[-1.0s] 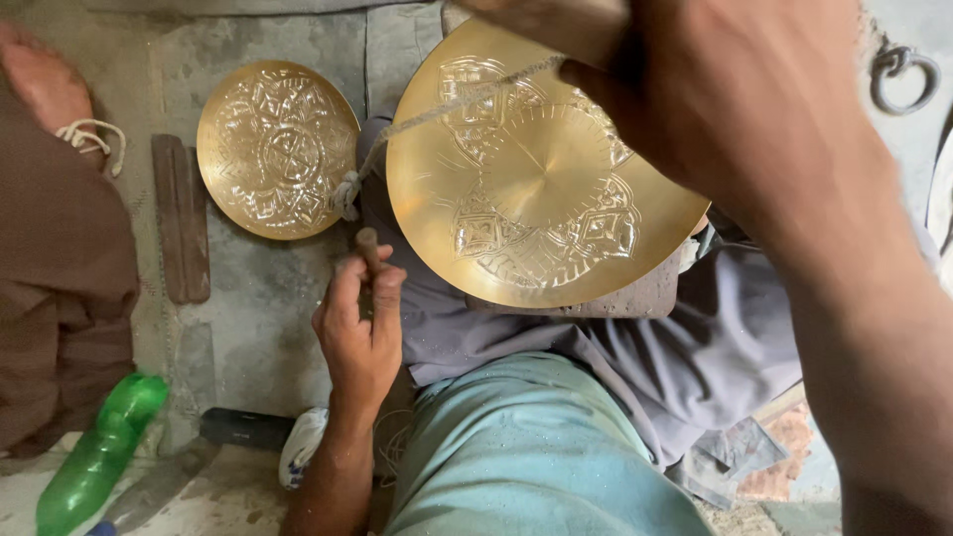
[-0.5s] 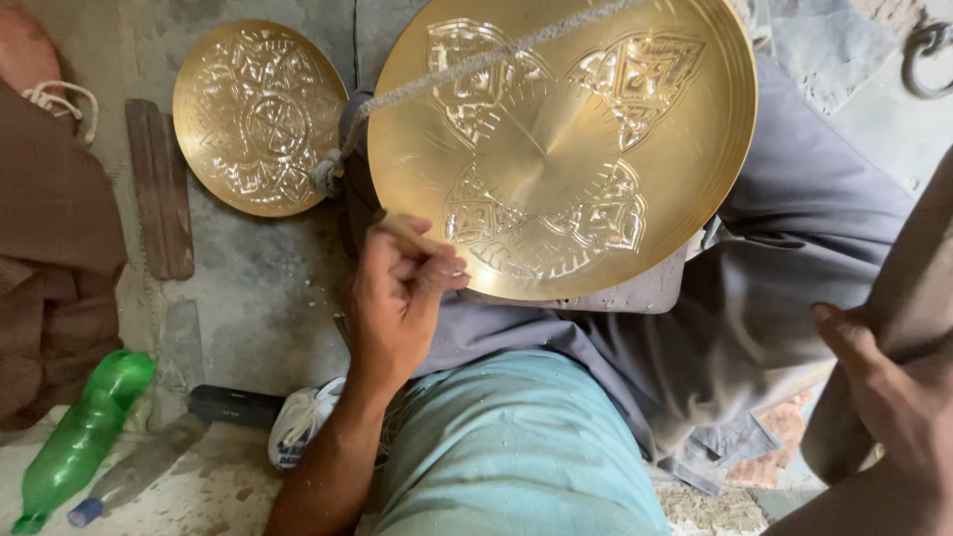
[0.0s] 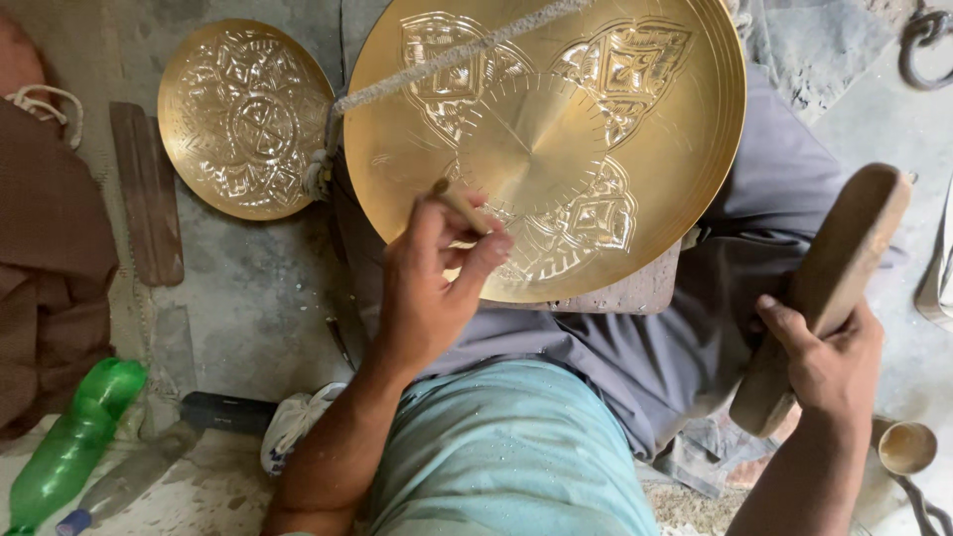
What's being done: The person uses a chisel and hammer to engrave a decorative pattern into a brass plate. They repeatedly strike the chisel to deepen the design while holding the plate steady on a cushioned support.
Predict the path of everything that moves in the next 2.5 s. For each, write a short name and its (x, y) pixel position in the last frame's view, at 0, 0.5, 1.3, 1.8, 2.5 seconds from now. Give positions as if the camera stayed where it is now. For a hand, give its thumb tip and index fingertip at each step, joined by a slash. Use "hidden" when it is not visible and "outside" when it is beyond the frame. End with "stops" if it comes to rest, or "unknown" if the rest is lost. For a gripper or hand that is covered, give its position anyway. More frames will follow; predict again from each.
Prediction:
small wooden-handled chisel: (469, 213) (260, 225) (390, 243) (393, 243) (394, 254)
flat wooden mallet stick: (822, 298) (844, 302) (819, 287) (819, 296) (829, 303)
left hand: (501, 239)/(477, 206) (250, 216)/(251, 201) (401, 244)/(379, 238) (403, 242)/(382, 236) (418, 262)/(403, 240)
right hand: (769, 303)/(787, 302) (784, 297)/(796, 296) (737, 270)/(778, 257) (751, 276)/(781, 268) (769, 303)/(788, 297)

